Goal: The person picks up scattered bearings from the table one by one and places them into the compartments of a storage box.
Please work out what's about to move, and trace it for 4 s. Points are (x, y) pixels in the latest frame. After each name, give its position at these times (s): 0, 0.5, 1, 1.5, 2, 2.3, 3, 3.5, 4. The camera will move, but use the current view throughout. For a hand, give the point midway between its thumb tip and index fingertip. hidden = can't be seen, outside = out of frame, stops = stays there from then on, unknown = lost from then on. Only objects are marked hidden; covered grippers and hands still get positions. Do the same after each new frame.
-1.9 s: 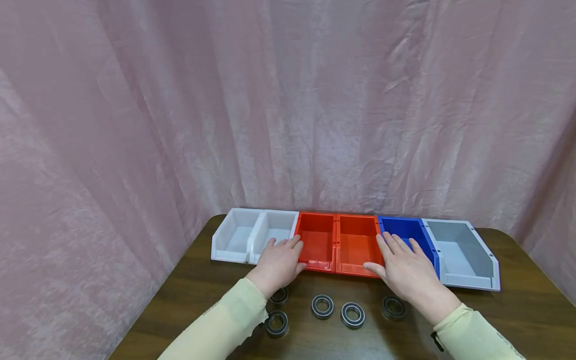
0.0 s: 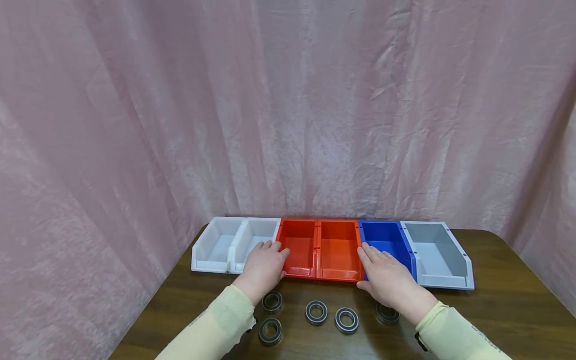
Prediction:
right hand: (354, 267) (354, 268) (356, 271) (357, 271) (366, 269) (384, 276) (417, 296) (425, 309) (432, 322)

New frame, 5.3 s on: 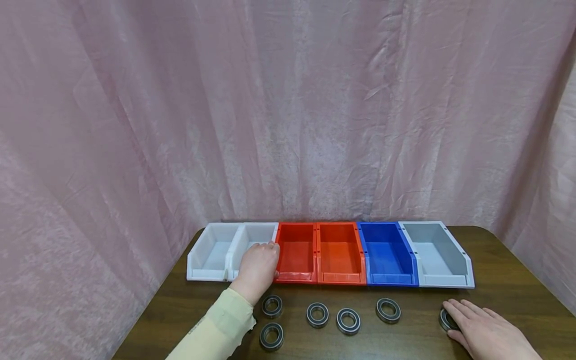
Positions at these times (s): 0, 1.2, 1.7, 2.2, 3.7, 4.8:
steel ball bearing with black seal: (449, 319) (451, 319) (452, 306) (451, 283) (433, 256) (426, 257)
right hand: (439, 321) (444, 321) (445, 307) (442, 288) (431, 261) (424, 260)

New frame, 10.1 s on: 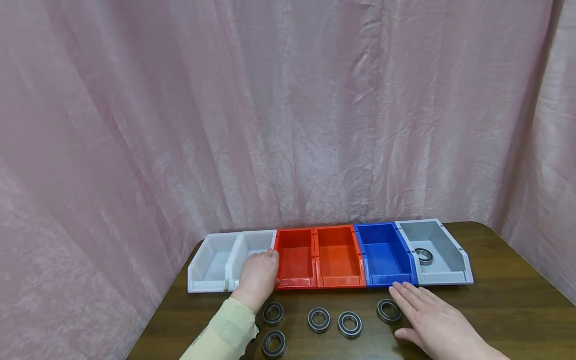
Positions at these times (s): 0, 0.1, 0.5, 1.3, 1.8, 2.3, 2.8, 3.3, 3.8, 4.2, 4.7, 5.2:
steel ball bearing with black seal: (389, 311) (389, 311) (389, 311) (389, 311) (388, 311) (389, 311) (389, 312) (390, 314) (391, 311) (392, 303) (394, 292) (395, 282)
right hand: (386, 313) (384, 314) (383, 313) (381, 312) (381, 312) (381, 312) (383, 312) (383, 314) (383, 310) (385, 305) (387, 294) (387, 283)

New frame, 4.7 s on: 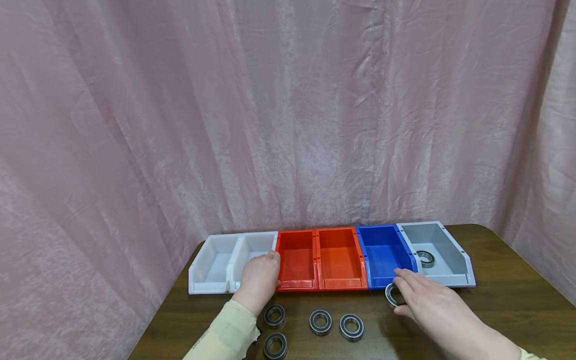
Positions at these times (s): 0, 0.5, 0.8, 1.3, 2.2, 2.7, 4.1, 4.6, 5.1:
steel ball bearing with black seal: (396, 294) (397, 284) (397, 277) (395, 265) (385, 254) (380, 251) (377, 254) stops
right hand: (388, 296) (389, 285) (387, 275) (388, 265) (381, 254) (375, 251) (372, 253) stops

